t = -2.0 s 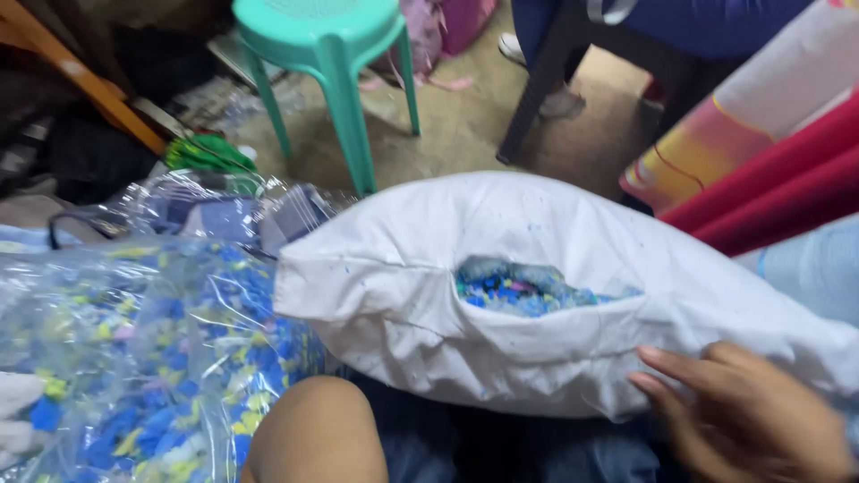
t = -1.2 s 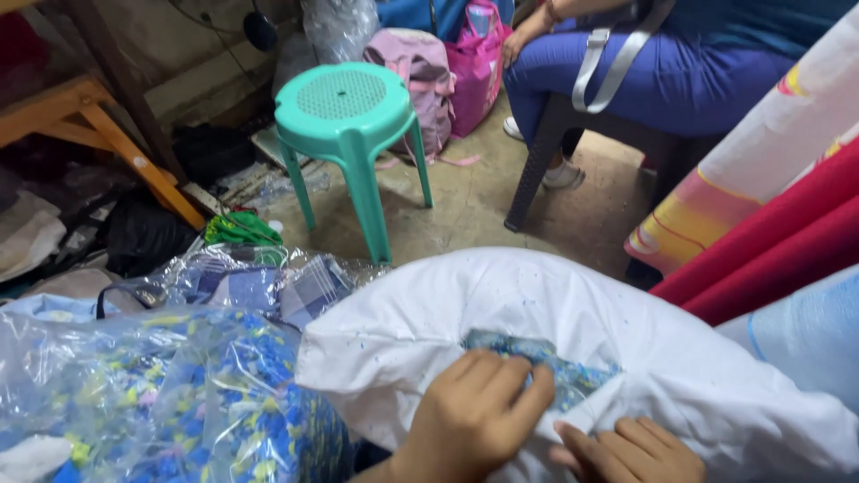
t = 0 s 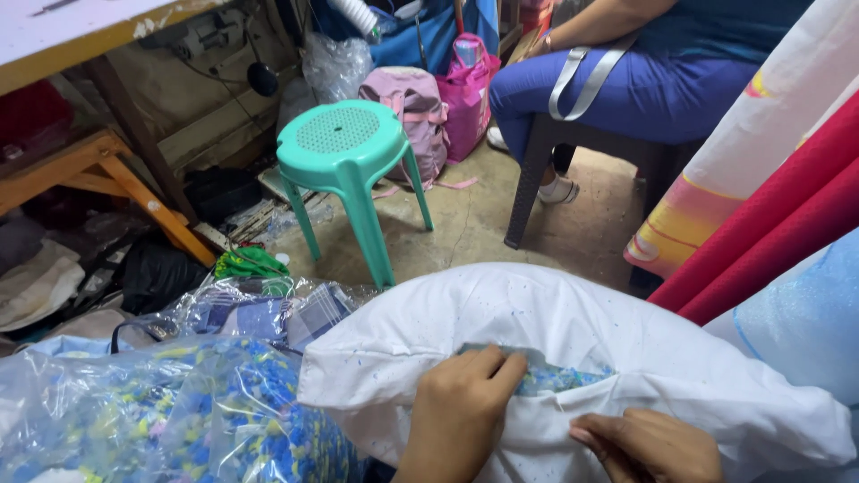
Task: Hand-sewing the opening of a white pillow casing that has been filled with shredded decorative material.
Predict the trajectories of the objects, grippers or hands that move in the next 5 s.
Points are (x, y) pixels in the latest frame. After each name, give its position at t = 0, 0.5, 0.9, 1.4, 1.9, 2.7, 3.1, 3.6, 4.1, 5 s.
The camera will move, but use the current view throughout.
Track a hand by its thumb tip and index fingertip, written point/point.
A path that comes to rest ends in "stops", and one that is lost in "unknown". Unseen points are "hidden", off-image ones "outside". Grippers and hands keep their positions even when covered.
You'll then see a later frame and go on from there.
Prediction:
white stuffed pillow: (557, 382) (561, 390) (563, 394) (573, 346) (565, 268) (554, 287) (552, 299) (547, 295) (564, 310) (551, 301)
sewing needle with white thread: hidden hidden hidden hidden hidden (595, 203) (605, 216) (629, 216) (700, 265) hidden
left hand: (505, 374)/(509, 381) (517, 390)/(518, 395) (555, 419)/(516, 386) (570, 324)/(562, 334) (544, 207)/(541, 204) (528, 237)/(527, 231) (520, 248)/(520, 249) (509, 229)/(513, 226) (550, 268)/(542, 272) (507, 237)/(519, 236)
right hand: (580, 429)/(581, 423) (595, 410)/(595, 414) (592, 439)/(599, 435) (638, 340)/(643, 337) (606, 192)/(610, 181) (610, 192)/(613, 189) (630, 202)/(645, 195) (642, 211)/(649, 209) (707, 266)/(704, 272) unknown

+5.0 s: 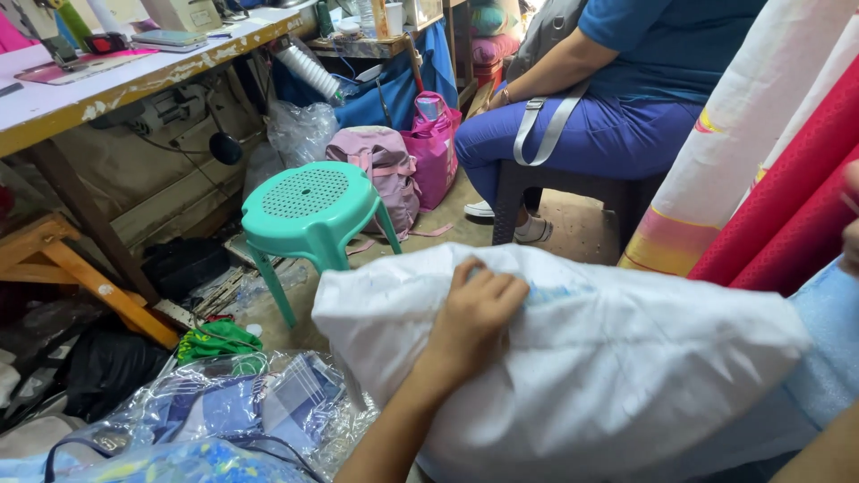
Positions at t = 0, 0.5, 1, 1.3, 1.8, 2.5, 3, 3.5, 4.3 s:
white stuffed pillow: (557, 360) (477, 320) (586, 355) (580, 390) (560, 396) (563, 407) (557, 404) stops
sewing needle with white thread: hidden hidden hidden hidden (577, 342) (565, 367) (557, 377) (556, 367) (560, 347)
left hand: (503, 296)/(516, 295) (418, 246)/(422, 241) (547, 292)/(551, 299) (551, 364)/(546, 375) (533, 388)/(531, 383) (533, 402)/(532, 409) (530, 396)/(540, 398) (546, 407)/(538, 386) (551, 397)/(545, 381)

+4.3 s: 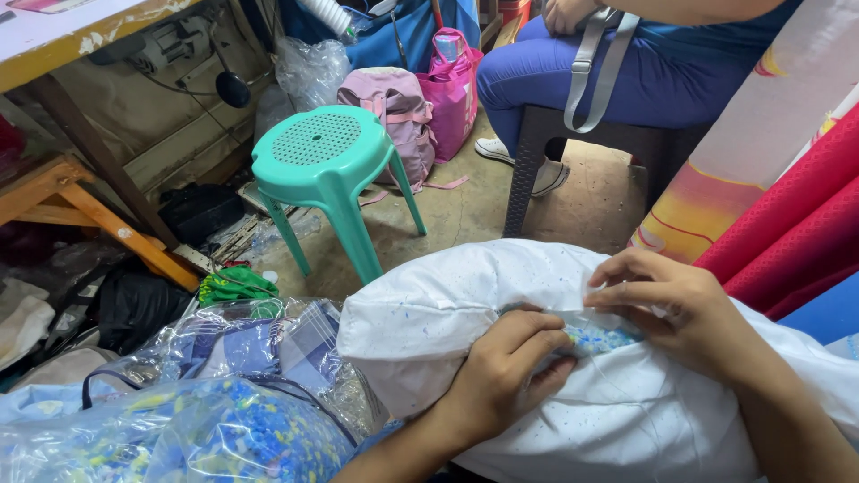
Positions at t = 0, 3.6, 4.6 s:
white stuffed pillow: (570, 362) (594, 322) (594, 352)
left hand: (572, 357)/(567, 341) (557, 267)/(564, 261) (552, 316)/(537, 294)
right hand: (603, 314)/(590, 313) (783, 318)/(765, 284) (593, 304)/(586, 299)

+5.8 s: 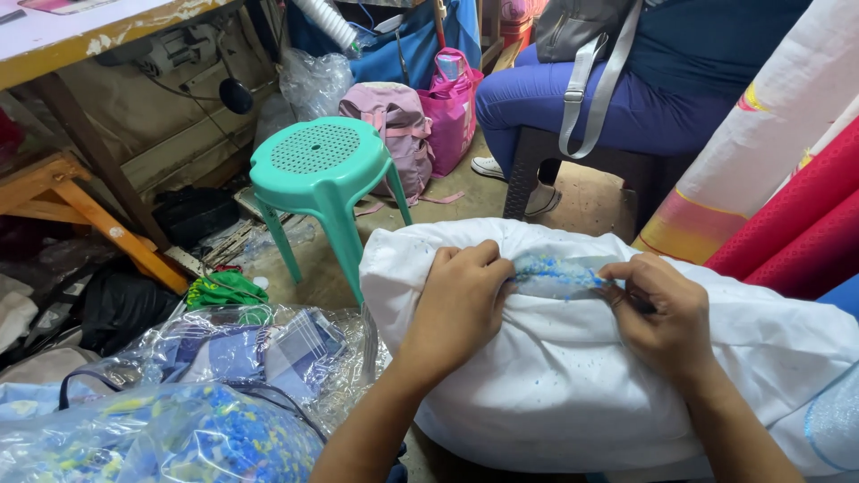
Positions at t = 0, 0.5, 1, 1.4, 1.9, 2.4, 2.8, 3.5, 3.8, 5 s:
left hand: (510, 281)/(508, 281) (558, 272)/(569, 273) (526, 272)/(527, 274) (520, 255)/(527, 272) (532, 287)/(538, 293) (549, 303)/(551, 284) (535, 310)/(557, 277) (532, 300)/(550, 297) (533, 302)/(552, 291) (555, 306)/(570, 305)
right hand: (602, 280)/(603, 280) (596, 279)/(595, 280) (599, 277)/(599, 279) (602, 283)/(601, 284) (603, 284)/(600, 285) (603, 296)/(587, 295) (595, 308)/(577, 301) (593, 321)/(629, 307) (584, 335)/(604, 334) (656, 362)/(665, 373)

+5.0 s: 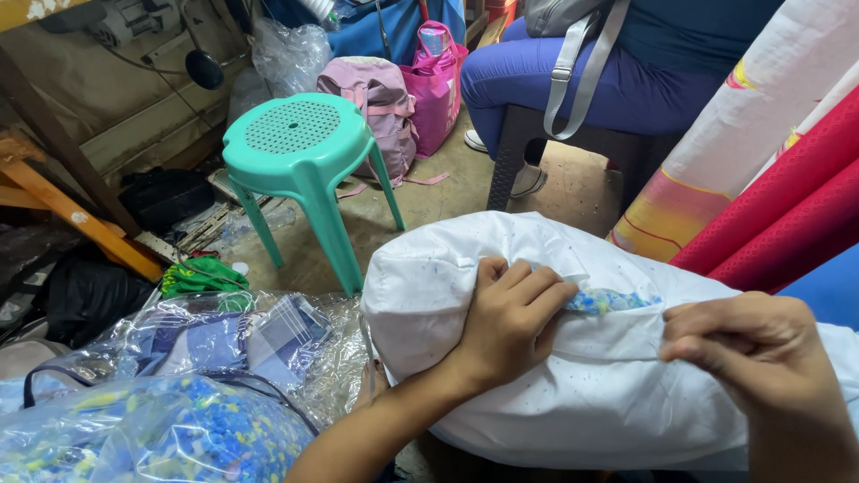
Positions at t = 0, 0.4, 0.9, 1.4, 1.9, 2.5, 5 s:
white stuffed pillow: (577, 342) (578, 362) (585, 379) (582, 377) (590, 364) (586, 354) (585, 329)
sewing needle with white thread: (662, 343) (689, 327) (649, 364) (629, 360) (613, 321) (603, 294) hidden
left hand: (556, 294)/(571, 293) (590, 329)/(586, 335) (616, 376)/(603, 399) (605, 362)/(606, 369) (579, 339)/(596, 330) (582, 320)/(584, 317) (573, 279)/(598, 251)
right hand: (663, 353)/(670, 364) (744, 305)/(711, 237) (675, 344)/(650, 353) (649, 337)/(635, 356) (622, 321)/(617, 329) (618, 310)/(603, 295) unknown

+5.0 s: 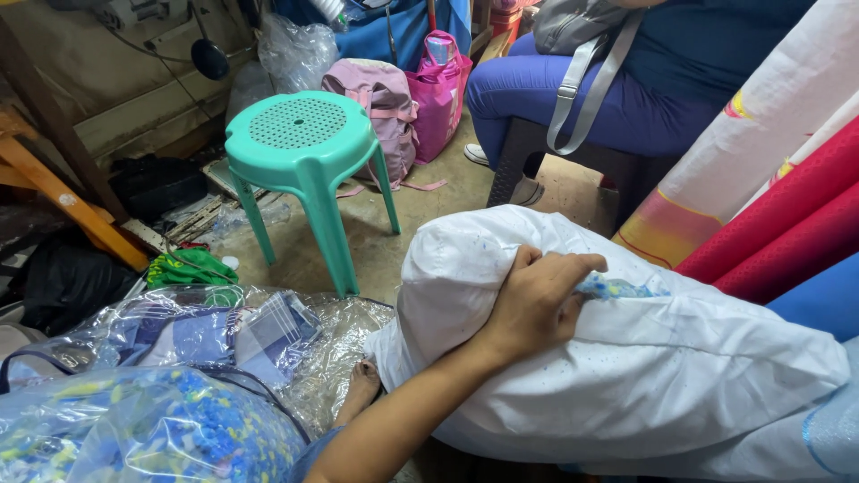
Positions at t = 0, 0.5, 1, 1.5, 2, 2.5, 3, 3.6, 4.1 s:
sewing needle with white thread: hidden hidden (640, 286) (573, 285) (581, 291) (589, 297) hidden hidden hidden
left hand: (580, 289)/(608, 263) (570, 293)/(598, 276) (573, 300)/(603, 277) (574, 303)/(570, 274) (583, 306)/(589, 282) (589, 286)/(567, 280) (575, 292)/(540, 276) (554, 271)/(526, 278) (539, 292)/(529, 282)

